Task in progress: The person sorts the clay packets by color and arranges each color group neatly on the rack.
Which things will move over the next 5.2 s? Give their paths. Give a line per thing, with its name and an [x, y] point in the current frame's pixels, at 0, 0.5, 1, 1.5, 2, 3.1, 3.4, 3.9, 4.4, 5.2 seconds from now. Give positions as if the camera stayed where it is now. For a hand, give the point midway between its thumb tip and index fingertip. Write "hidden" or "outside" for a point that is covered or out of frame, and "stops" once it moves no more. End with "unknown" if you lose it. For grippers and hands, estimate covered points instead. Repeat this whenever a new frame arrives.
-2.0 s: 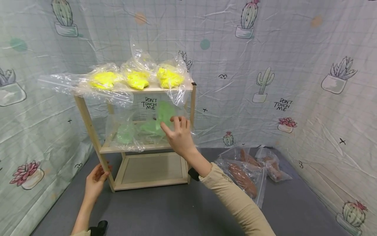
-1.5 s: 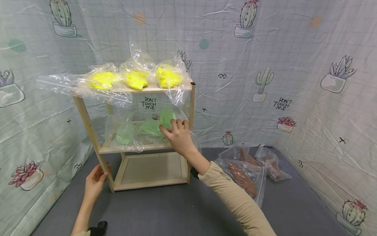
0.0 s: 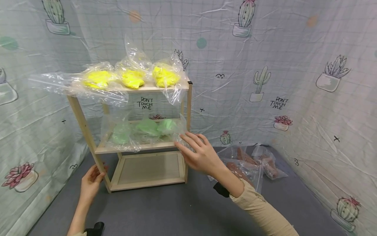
long brown clay in clear bag: [237, 174] [237, 174] [237, 174] [236, 175] [236, 175] [236, 175] [234, 176] [229, 179] [219, 188] [189, 187]
right hand: [177, 148] [213, 157] [234, 169] [238, 183] [238, 186] [237, 186] [236, 186] [232, 192] [225, 203] [193, 201]

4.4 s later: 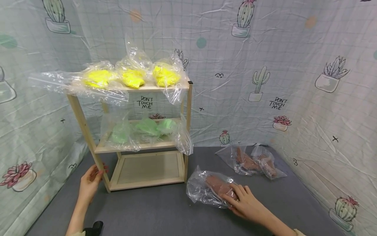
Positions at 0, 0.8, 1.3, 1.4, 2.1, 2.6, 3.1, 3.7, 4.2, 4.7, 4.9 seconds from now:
long brown clay in clear bag: [219, 187] [190, 186] [173, 176] [170, 175] [161, 168] [161, 169] [161, 171] [150, 171] [136, 172] [133, 171] [132, 172]
right hand: [224, 202] [193, 200] [172, 188] [168, 186] [156, 175] [156, 178] [162, 182] [147, 182] [132, 181] [127, 182] [131, 182]

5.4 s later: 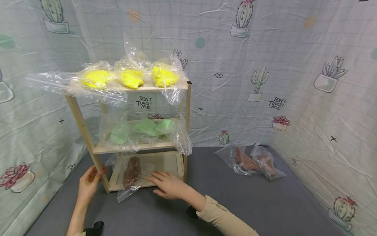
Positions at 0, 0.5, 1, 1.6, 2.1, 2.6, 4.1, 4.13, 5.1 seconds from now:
pointed brown clay in clear bag: [245, 161] [245, 161] [245, 161] [245, 161] [244, 160] [244, 162] [241, 170] [240, 170] [233, 175]
right hand: [148, 186] [181, 187] [225, 174] [241, 166] [240, 165] [240, 168] [240, 175] [240, 175] [236, 183]

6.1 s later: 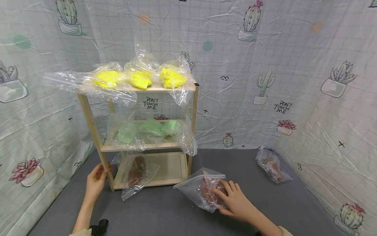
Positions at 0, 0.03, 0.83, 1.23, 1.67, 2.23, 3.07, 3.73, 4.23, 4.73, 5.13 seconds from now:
pointed brown clay in clear bag: [210, 189] [209, 189] [174, 181] [164, 170] [162, 164] [160, 166] [160, 168] stops
right hand: [212, 198] [211, 199] [173, 191] [160, 177] [157, 169] [154, 172] [160, 176] [159, 174] [167, 178] [204, 181] [240, 175]

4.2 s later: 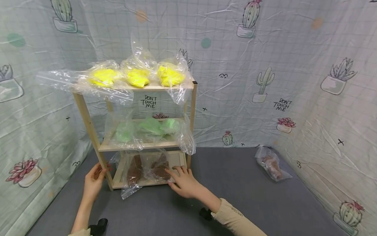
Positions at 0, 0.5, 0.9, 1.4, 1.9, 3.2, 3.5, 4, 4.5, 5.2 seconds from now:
brown clay in small clear bag: [272, 166] [272, 166] [272, 166] [271, 164] [271, 164] [269, 165] [268, 165] [263, 166] [257, 169] [244, 178]
right hand: [165, 177] [203, 179] [239, 173] [269, 160] [268, 161] [266, 170] [267, 171] [265, 171] [256, 174] [243, 185]

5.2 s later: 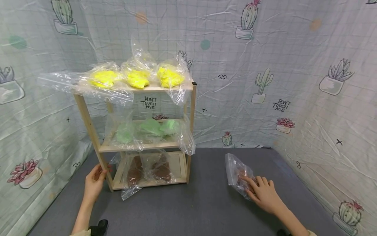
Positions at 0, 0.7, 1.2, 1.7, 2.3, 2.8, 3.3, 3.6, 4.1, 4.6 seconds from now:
brown clay in small clear bag: [243, 178] [221, 187] [204, 189] [182, 182] [171, 169] [173, 159] [175, 160] [176, 163] [176, 165] [176, 167]
right hand: [242, 185] [225, 197] [207, 200] [182, 192] [165, 174] [166, 164] [167, 163] [168, 164] [169, 169] [174, 182]

